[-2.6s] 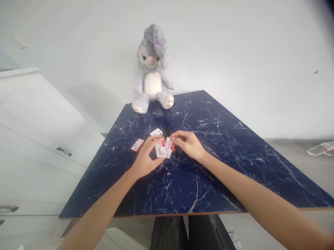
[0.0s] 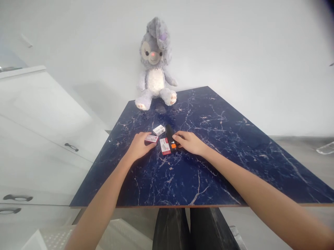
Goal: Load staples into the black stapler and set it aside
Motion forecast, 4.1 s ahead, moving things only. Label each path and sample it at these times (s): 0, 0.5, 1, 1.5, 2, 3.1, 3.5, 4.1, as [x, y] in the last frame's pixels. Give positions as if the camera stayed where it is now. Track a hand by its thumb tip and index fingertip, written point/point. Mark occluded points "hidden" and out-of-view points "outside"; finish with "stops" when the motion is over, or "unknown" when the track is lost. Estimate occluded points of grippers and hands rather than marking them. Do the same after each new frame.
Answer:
black stapler with orange tip: [171, 138] [171, 138] [171, 138] [171, 137] [171, 137] [171, 138] [171, 137] [202, 115]
red and white staple box: [165, 145] [165, 145] [165, 145] [165, 145] [165, 145] [165, 145] [165, 151] [210, 126]
red and white staple box: [151, 139] [152, 140] [151, 135] [165, 143] [165, 143] [165, 144] [164, 143] [199, 123]
small white staple box: [159, 130] [159, 130] [159, 130] [159, 130] [159, 130] [162, 134] [163, 133] [197, 116]
left hand: [155, 144]/[153, 134] [155, 145]/[154, 134] [145, 133]/[154, 128] [167, 151]/[167, 136] [167, 153]/[164, 132] [157, 138]/[160, 130] [167, 156]/[161, 128] [204, 132]/[195, 112]
right hand: [174, 136]/[175, 142] [174, 136]/[175, 142] [174, 136]/[175, 142] [175, 135]/[175, 141] [175, 136]/[175, 141] [174, 136]/[175, 142] [174, 136]/[176, 142] [204, 118]/[206, 120]

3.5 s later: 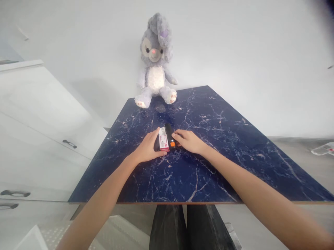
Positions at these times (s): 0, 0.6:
black stapler with orange tip: [170, 136] [202, 115]
red and white staple box: [164, 149] [210, 125]
red and white staple box: [163, 142] [199, 123]
small white staple box: [162, 131] [196, 116]
left hand: [166, 154]/[161, 127] [204, 131]/[195, 111]
right hand: [173, 135]/[175, 141] [203, 117]/[205, 120]

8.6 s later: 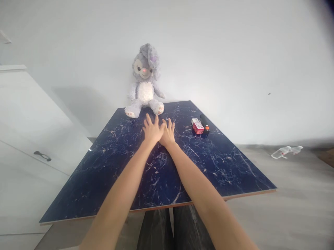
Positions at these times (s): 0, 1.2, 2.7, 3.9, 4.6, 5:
black stapler with orange tip: [205, 124] [127, 136] [136, 138] [132, 139] [130, 141] [135, 135]
red and white staple box: [198, 131] [119, 142] [121, 141] [120, 143] [113, 134] [120, 134]
red and white staple box: [198, 126] [118, 138] [118, 140] hidden hidden hidden
small white staple box: [195, 121] [123, 133] stops
left hand: [164, 125]/[158, 118] [115, 135]/[118, 134] [124, 145]/[123, 134] [121, 144]/[121, 144] [116, 136]/[115, 132] [117, 138]/[122, 131]
right hand: [159, 132]/[157, 125] [127, 137]/[136, 130] [149, 134]/[143, 131] [145, 135]/[140, 132] [144, 133]/[140, 128] [148, 129]/[149, 127]

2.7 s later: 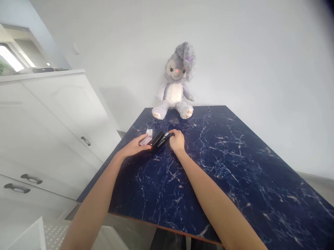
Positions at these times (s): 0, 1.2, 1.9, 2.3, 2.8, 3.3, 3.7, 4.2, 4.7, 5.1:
red and white staple box: [146, 142] [146, 144] [140, 133] [147, 135] [155, 140] [163, 142] [169, 151] [157, 151] [160, 145] [160, 143]
left hand: [149, 145]/[149, 134] [146, 144]/[146, 144] [142, 136]/[142, 131] [144, 139]/[149, 131] [152, 141]/[154, 137] [158, 145]/[160, 139] [167, 155]/[168, 141] [166, 151]/[166, 137] [167, 157]/[164, 133] [157, 138]/[160, 136]
right hand: [174, 138]/[168, 134] [170, 139]/[165, 135] [169, 136]/[166, 131] [174, 133]/[174, 130] [172, 139]/[173, 135] [172, 139]/[174, 134] [172, 140]/[170, 139] [165, 144]/[162, 142] [158, 154]/[163, 136] [162, 145]/[165, 135]

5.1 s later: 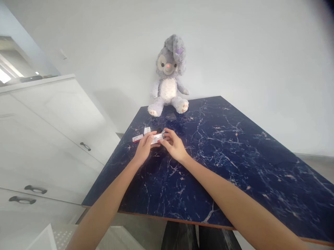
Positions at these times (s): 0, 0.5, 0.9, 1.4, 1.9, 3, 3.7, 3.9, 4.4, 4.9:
red and white staple box: [157, 138] [159, 138] [163, 138] [160, 138] [157, 136] [139, 137] [138, 139] [138, 139] [137, 141] hidden
left hand: [153, 134]/[157, 132] [155, 135]/[158, 134] [160, 139]/[161, 134] [158, 138]/[159, 132] [153, 137]/[155, 133] [138, 137]/[139, 137] [144, 139]/[147, 139] [142, 140]/[144, 139] [138, 139]/[139, 138] [150, 150]/[151, 138]
right hand: [160, 140]/[162, 130] [165, 134]/[166, 132] [167, 133]/[166, 133] [163, 137]/[162, 135] [158, 146]/[159, 129] [164, 145]/[162, 138] [165, 145]/[164, 138] [165, 145]/[164, 139] [165, 142]/[165, 133] [164, 137]/[162, 125]

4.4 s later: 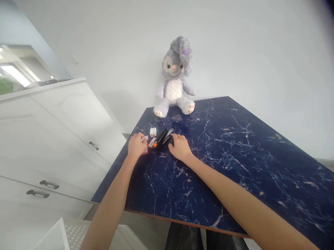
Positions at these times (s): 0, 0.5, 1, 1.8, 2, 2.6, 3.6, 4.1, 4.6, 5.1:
black stapler with orange tip: [162, 138] [161, 138] [162, 139] [163, 138] [163, 138] [162, 140] [164, 142] [166, 146] [166, 146] [161, 147]
red and white staple box: [145, 141] hidden hidden hidden hidden [145, 152] [147, 164] stops
red and white staple box: [152, 142] [151, 142] [153, 142] [153, 140] [154, 141] [152, 143] [155, 143] [156, 143] [157, 138] [157, 138]
left hand: [145, 140]/[146, 138] [157, 151]/[157, 139] [161, 151]/[159, 138] [156, 140]/[156, 134] [156, 141]/[156, 133] [147, 139]/[145, 138] [153, 141]/[158, 134] [153, 140]/[157, 135] [150, 139]/[147, 132] [149, 136]/[150, 130]
right hand: [171, 143]/[171, 134] [170, 138]/[168, 126] [170, 139]/[166, 128] [171, 137]/[167, 130] [170, 138]/[166, 133] [169, 139]/[165, 132] [172, 139]/[164, 134] [171, 151]/[168, 137] [171, 151]/[170, 143] [168, 153]/[162, 139]

